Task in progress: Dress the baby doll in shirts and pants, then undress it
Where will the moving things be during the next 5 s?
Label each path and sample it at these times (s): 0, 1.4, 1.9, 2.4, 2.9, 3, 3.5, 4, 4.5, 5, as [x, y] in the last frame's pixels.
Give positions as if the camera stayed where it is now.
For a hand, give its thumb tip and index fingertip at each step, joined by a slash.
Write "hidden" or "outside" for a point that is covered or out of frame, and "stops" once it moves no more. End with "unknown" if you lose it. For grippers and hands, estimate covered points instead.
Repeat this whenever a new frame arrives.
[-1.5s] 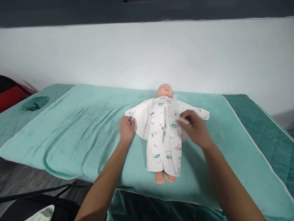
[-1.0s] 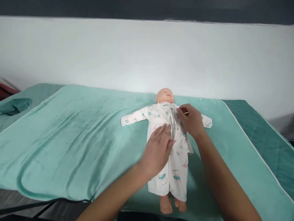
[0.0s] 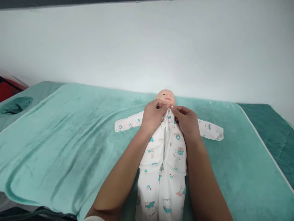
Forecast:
white printed baby shirt: [164, 135] [161, 142] [162, 141] [162, 140] [161, 141] [161, 141] [161, 142] [162, 142] stops
left hand: [168, 106]/[168, 108] [163, 115]/[164, 118] [162, 116]/[162, 118] [160, 114]/[168, 114] [159, 115]/[162, 116] [159, 119]/[160, 121] [161, 129]/[157, 131] [164, 128]/[162, 132] [166, 128]/[163, 132] [167, 130]/[163, 129]
right hand: [171, 109]/[170, 111] [164, 119]/[163, 116] [167, 115]/[166, 117] [170, 116]/[167, 119] [163, 122]/[167, 120] [162, 129]/[169, 126] [170, 128]/[173, 135] [166, 131]/[167, 132] [165, 134]/[166, 130] [162, 137]/[162, 129]

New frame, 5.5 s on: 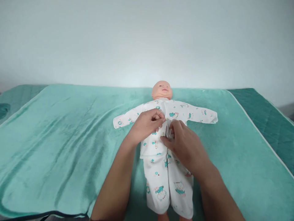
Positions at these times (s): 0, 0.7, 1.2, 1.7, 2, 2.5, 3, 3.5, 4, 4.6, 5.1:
left hand: [166, 119]/[165, 122] [165, 136]/[162, 139] [169, 131]/[164, 132] [167, 134]/[164, 133] [168, 134]/[164, 132] [170, 136]/[163, 132] [163, 133]/[162, 131] [160, 140]/[163, 135] [157, 108]/[163, 104] [164, 111]/[168, 103] [133, 124]/[131, 111]
right hand: [165, 136]/[171, 134] [171, 135]/[181, 142] [168, 128]/[173, 139] [164, 131]/[169, 142] [167, 125]/[169, 137] [169, 124]/[170, 135] [168, 124]/[169, 135] [168, 126]/[170, 136] [173, 119]/[170, 112] [167, 114]/[163, 104] [192, 120]/[196, 110]

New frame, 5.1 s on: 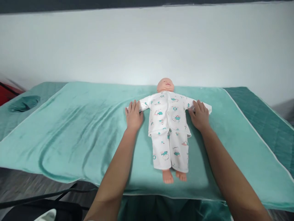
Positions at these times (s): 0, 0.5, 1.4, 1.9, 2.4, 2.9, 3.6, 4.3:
left hand: [141, 111]/[139, 102] [127, 114]/[125, 105] [135, 113]/[134, 102] [139, 112]/[134, 102] [145, 132]/[142, 121] [159, 167]/[160, 164] [154, 176]/[157, 176] [151, 181]/[155, 177]
right hand: [190, 109]/[193, 102] [199, 115]/[206, 109] [199, 115]/[206, 108] [199, 115]/[206, 108] [199, 114]/[207, 108] [182, 168]/[178, 158] [173, 176]/[171, 178] [188, 171]/[186, 167]

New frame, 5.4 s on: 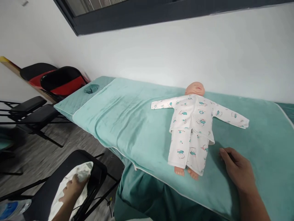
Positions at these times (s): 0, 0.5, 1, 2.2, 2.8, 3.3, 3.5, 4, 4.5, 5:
crumpled cream baby clothes: [73, 187] [82, 171] [101, 137] [274, 157] [273, 169] stops
right hand: [220, 149]/[221, 156] [223, 150]/[223, 158] [189, 178]/[185, 156] [259, 161]/[280, 154] [215, 129]/[227, 117] [201, 100]/[199, 97] [201, 100]/[198, 97] [199, 101]/[196, 96] [199, 101]/[200, 94] [197, 101]/[199, 92]

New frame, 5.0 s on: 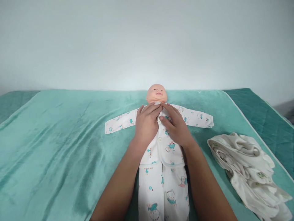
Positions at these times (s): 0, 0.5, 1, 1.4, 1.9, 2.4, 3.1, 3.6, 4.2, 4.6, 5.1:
white printed baby shirt: [161, 134] [161, 134] [161, 134] [160, 135] [160, 135] [160, 135] [161, 135] [161, 136] [162, 141] stops
left hand: [155, 114]/[166, 108] [151, 116]/[164, 108] [151, 117]/[159, 117] [158, 121]/[161, 119] [160, 124]/[161, 122] [159, 124]/[164, 123] [160, 128]/[159, 133] [157, 141]/[156, 141] [155, 137]/[157, 137] [159, 138]/[159, 141] [161, 140]/[160, 140]
right hand: [161, 117]/[160, 103] [161, 118]/[160, 103] [167, 115]/[163, 110] [163, 121]/[158, 113] [162, 123]/[157, 110] [164, 124]/[159, 114] [165, 124]/[162, 125] [160, 127]/[160, 125] [157, 138]/[159, 141] [160, 136]/[159, 140] [164, 134]/[165, 140]

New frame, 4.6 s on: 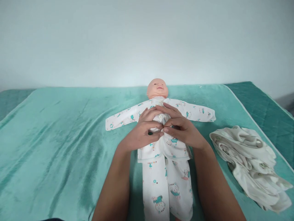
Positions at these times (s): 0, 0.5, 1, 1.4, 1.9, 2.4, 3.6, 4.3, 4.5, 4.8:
white printed baby shirt: [164, 136] [164, 134] [188, 121] [140, 136] [137, 126] [138, 138] [136, 136] [141, 133] [138, 133] [134, 133]
baby doll: [159, 106] [159, 106] [159, 106] [159, 106] [159, 106] [159, 106] [158, 110] [172, 112] [166, 113] [163, 112]
white printed baby pants: [167, 188] [167, 188] [167, 188] [167, 188] [167, 188] [167, 188] [167, 188] [170, 172] [167, 172] [165, 168]
left hand: [162, 133]/[162, 136] [164, 134]/[162, 135] [114, 106]/[117, 109] [145, 110]/[144, 110] [128, 109]/[129, 111] [138, 116]/[147, 103] [131, 115]/[133, 102] [124, 114]/[125, 108] [126, 113]/[122, 105] [106, 114]/[104, 109]
right hand: [162, 131]/[162, 134] [167, 128]/[168, 134] [221, 105]/[214, 104] [176, 107]/[176, 103] [185, 99]/[183, 97] [180, 112]/[172, 101] [137, 112]/[136, 110] [153, 104]/[150, 102] [143, 108]/[143, 104] [140, 111]/[139, 108]

